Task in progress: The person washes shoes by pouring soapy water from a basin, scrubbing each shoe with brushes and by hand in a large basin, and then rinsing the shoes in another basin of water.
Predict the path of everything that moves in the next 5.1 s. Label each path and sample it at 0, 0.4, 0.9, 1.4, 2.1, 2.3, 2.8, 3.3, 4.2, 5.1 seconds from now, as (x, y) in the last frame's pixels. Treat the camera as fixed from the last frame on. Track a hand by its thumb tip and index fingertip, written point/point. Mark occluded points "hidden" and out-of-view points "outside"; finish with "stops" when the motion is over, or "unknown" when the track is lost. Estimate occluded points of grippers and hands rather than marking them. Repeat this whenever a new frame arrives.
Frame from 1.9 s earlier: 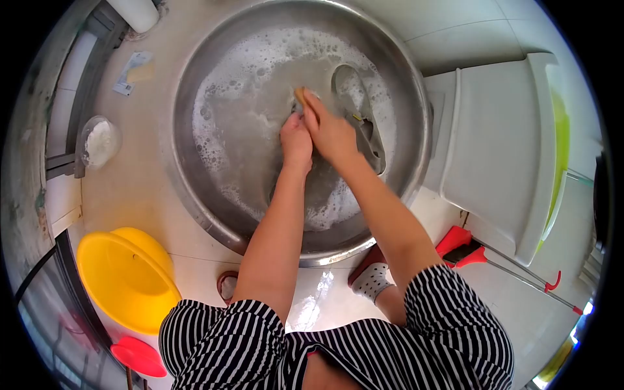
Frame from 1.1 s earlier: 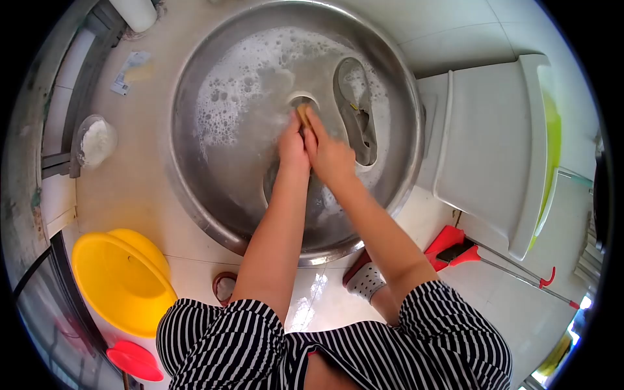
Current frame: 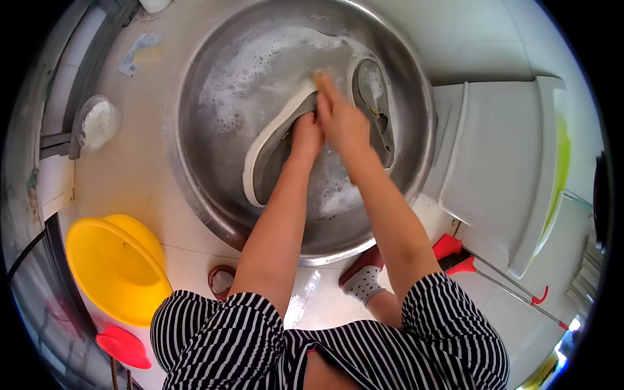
grey slip-on shoe with white sole: (278, 146) (283, 146) (278, 147) (283, 92) (300, 93) (302, 95) (296, 86) (299, 82) (307, 102) (302, 88)
wooden scrub brush with red and white bristles: (332, 109) (323, 114) (315, 100) (340, 129) (316, 128) (324, 129) (317, 123) (307, 109) hidden (331, 150)
left hand: (324, 108)/(324, 104) (325, 117)/(325, 112) (329, 114)/(328, 107) (308, 122)/(310, 112) (300, 119)/(296, 109) (298, 118)/(291, 103) (294, 108)/(271, 81) (299, 105)/(279, 80) (295, 112)/(286, 88) (300, 94)/(309, 89)
right hand: (318, 98)/(323, 80) (318, 115)/(317, 91) (293, 113)/(289, 87) (314, 111)/(334, 82) (305, 130)/(313, 113) (314, 106)/(324, 89) (327, 141)/(334, 104) (300, 113)/(316, 82) (324, 105)/(326, 84) (341, 162)/(338, 142)

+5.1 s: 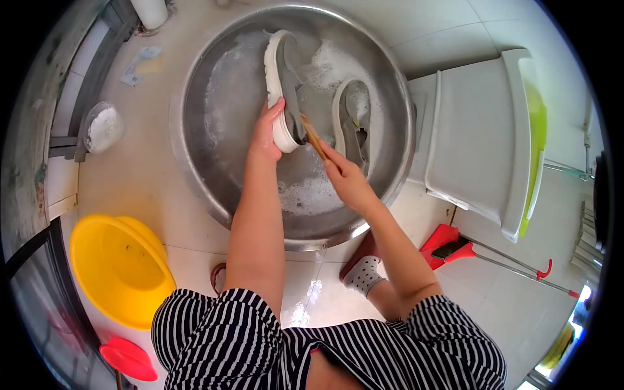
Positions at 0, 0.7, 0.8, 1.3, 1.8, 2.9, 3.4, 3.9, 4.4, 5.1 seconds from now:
grey slip-on shoe with white sole: (286, 91) (293, 89) (287, 85) (274, 70) (281, 109) (288, 97) (297, 60) (310, 49) (339, 71) (346, 68)
wooden scrub brush with red and white bristles: (315, 139) (332, 152) (335, 167) (330, 154) (299, 116) (355, 180) (330, 185) (291, 193) stops
left hand: (285, 96)/(292, 92) (300, 115)/(287, 86) (301, 115)/(288, 86) (289, 114)/(270, 81) (289, 139)/(262, 108) (293, 133)/(275, 95) (322, 109)/(283, 69) (309, 116)/(279, 60) (333, 157)/(328, 96) (336, 148)/(329, 85)
right hand: (326, 153)/(322, 136) (333, 166)/(333, 149) (335, 177)/(336, 160) (308, 159)/(320, 123) (295, 111)/(292, 88) (333, 153)/(339, 135) (333, 100)/(292, 93) (373, 17)/(344, 3) outside (386, 13)/(344, 18)

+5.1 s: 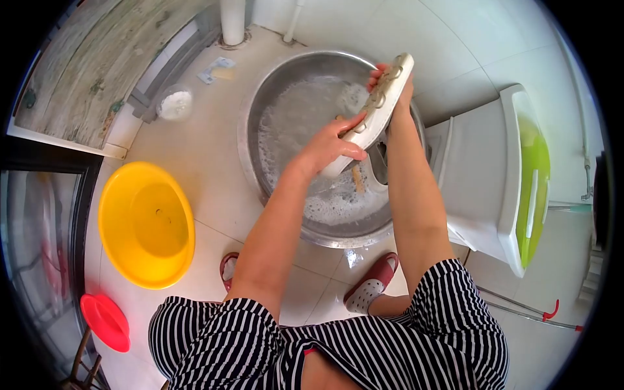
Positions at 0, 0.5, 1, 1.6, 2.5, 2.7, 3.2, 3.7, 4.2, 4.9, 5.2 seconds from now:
grey slip-on shoe with white sole: (375, 115) (384, 110) (389, 112) (335, 108) (543, 197) (543, 197) (543, 197) (543, 197) hidden hidden hidden
grey slip-on shoe with white sole: (377, 161) (377, 161) (377, 161) (377, 161) (377, 161) (377, 161) (377, 161) (325, 152) (310, 149) (318, 153) (318, 152)
wooden scrub brush with red and white bristles: (354, 168) (354, 168) (354, 168) (354, 168) (354, 168) (354, 168) (394, 112) (354, 139) (353, 107) (362, 111) (362, 113)
left hand: (363, 152)/(362, 110) (378, 138)/(367, 100) (387, 143)/(373, 103) (342, 112)/(345, 113) (323, 145)/(323, 144) (322, 141)/(322, 138) (333, 139)/(334, 136) (336, 145)/(336, 147) (328, 125)/(331, 135) (311, 143)/(316, 141) (316, 134)/(325, 130)
right hand: (404, 64)/(376, 67) (378, 103)/(358, 95) (358, 120)/(339, 112) (352, 137)/(337, 140) (536, 146)/(530, 133) (354, 135)/(355, 129) (376, 138)/(384, 136) (336, 161)/(338, 164) (343, 127)/(345, 119) (347, 129)/(350, 125) (345, 125)/(348, 115)

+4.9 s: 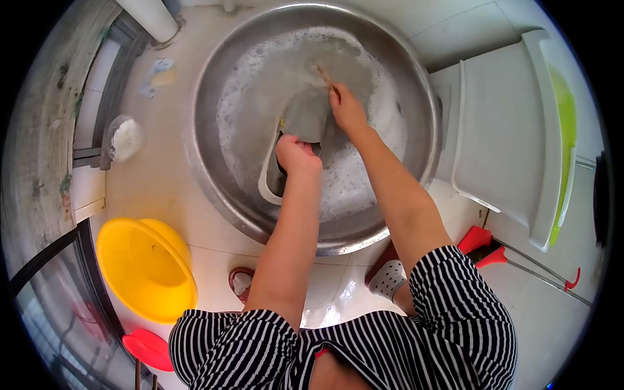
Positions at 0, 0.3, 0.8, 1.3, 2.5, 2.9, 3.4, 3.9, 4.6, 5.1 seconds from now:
grey slip-on shoe with white sole: (295, 138) (293, 141) (289, 147) (293, 136) (316, 138) (312, 135) (300, 130) (308, 126) (297, 119) (284, 114)
wooden scrub brush with red and white bristles: (331, 88) (334, 93) (302, 141) (326, 129) (361, 98) (355, 94) (330, 93) (323, 116) (342, 128) (325, 164)
left hand: (287, 122)/(294, 116) (289, 110)/(300, 102) (284, 116)/(296, 107) (295, 112)/(306, 101) (326, 106)/(337, 94) (308, 98)/(329, 85) (309, 101)/(317, 95) (291, 99)/(305, 89) (281, 93)/(301, 79) (265, 100)/(280, 84)
right hand: (329, 92)/(332, 84) (326, 88)/(327, 73) (305, 153)/(301, 130) (327, 134)/(326, 115) (349, 88)/(353, 70) (342, 90)/(349, 69) (323, 91)/(328, 74) (321, 119)/(319, 99) (336, 132)/(345, 107) (327, 163)/(330, 135)

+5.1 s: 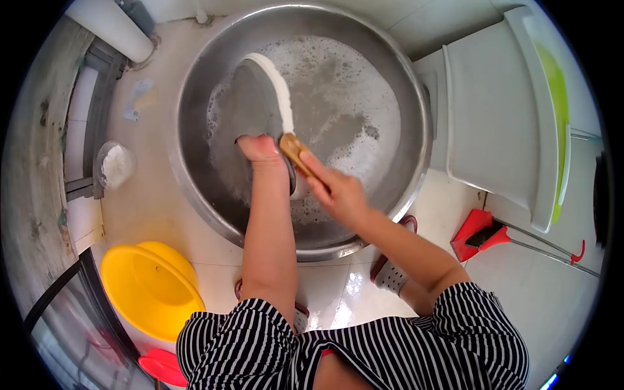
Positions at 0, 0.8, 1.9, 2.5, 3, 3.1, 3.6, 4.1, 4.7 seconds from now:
grey slip-on shoe with white sole: (263, 119) (284, 132) (296, 136) (311, 122) (290, 125) (298, 126) (303, 131) (307, 129) (319, 94)
wooden scrub brush with red and white bristles: (306, 166) (326, 92) (298, 158) (342, 138) (318, 125) (297, 125) (299, 115) (314, 95) (352, 77)
left hand: (242, 108)/(256, 89) (267, 105)/(280, 88) (316, 124)/(309, 102) (303, 102)/(301, 98) (260, 91)/(285, 91) (260, 92)/(288, 91) (273, 102)/(291, 100) (295, 98)/(303, 97) (327, 104)/(330, 99)
right hand: (310, 164)/(309, 135) (316, 90)/(322, 73) (313, 168)/(302, 139) (314, 130)/(333, 102) (325, 127)/(325, 105) (302, 126)/(298, 102) (298, 118)/(298, 96) (311, 101)/(316, 78) (349, 51)/(355, 32)

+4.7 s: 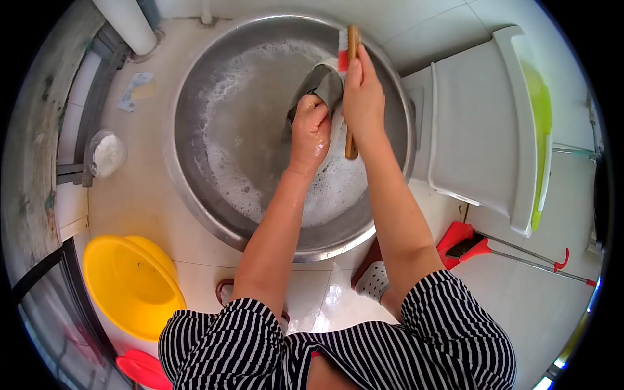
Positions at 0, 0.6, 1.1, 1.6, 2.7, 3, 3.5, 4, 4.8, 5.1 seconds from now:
grey slip-on shoe with white sole: (318, 102) (318, 87) (315, 107) (297, 126) (309, 111) (317, 115) (280, 109) (287, 115) (283, 110) (290, 107)
wooden scrub brush with red and white bristles: (352, 90) (323, 122) (337, 104) (370, 121) (310, 105) (329, 114) (302, 132) (301, 117) (303, 143) (308, 124)
left hand: (325, 113)/(328, 108) (304, 68)/(332, 70) (312, 83)/(342, 84) (358, 108)/(358, 103) (318, 157)/(323, 151) (296, 123)/(284, 115) (283, 125)/(277, 114) (287, 131)/(282, 113) (282, 127)/(274, 112) (288, 129)/(278, 111)
right hand: (353, 65)/(359, 48) (330, 123)/(342, 89) (340, 120)/(350, 86) (370, 107)/(377, 84) (304, 118)/(312, 90) (309, 123)/(333, 95) (307, 138)/(304, 124) (290, 115)/(292, 110) (306, 144)/(301, 124) (307, 116)/(306, 98)

